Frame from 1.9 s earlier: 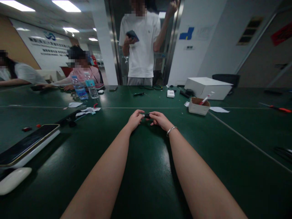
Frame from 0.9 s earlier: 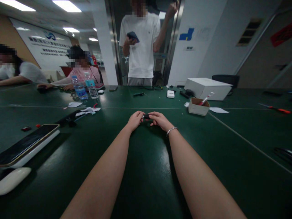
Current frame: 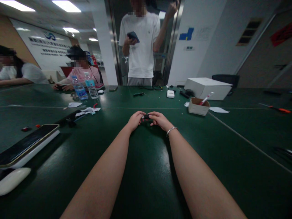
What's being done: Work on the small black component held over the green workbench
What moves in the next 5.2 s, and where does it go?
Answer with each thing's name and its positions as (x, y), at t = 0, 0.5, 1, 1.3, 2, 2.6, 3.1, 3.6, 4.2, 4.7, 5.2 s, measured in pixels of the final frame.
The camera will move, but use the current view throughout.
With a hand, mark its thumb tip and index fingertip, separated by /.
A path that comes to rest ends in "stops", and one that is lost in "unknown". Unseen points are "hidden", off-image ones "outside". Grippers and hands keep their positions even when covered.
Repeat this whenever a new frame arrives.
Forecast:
right hand: (148, 116)/(147, 115) (148, 116)/(148, 115) (149, 116)/(147, 115) (148, 116)/(148, 115) (151, 113)/(149, 114) (150, 114)/(150, 112) (150, 115)/(149, 114) (150, 115)/(151, 110) (150, 116)/(150, 108) (150, 115)/(149, 112) (151, 115)/(149, 111)

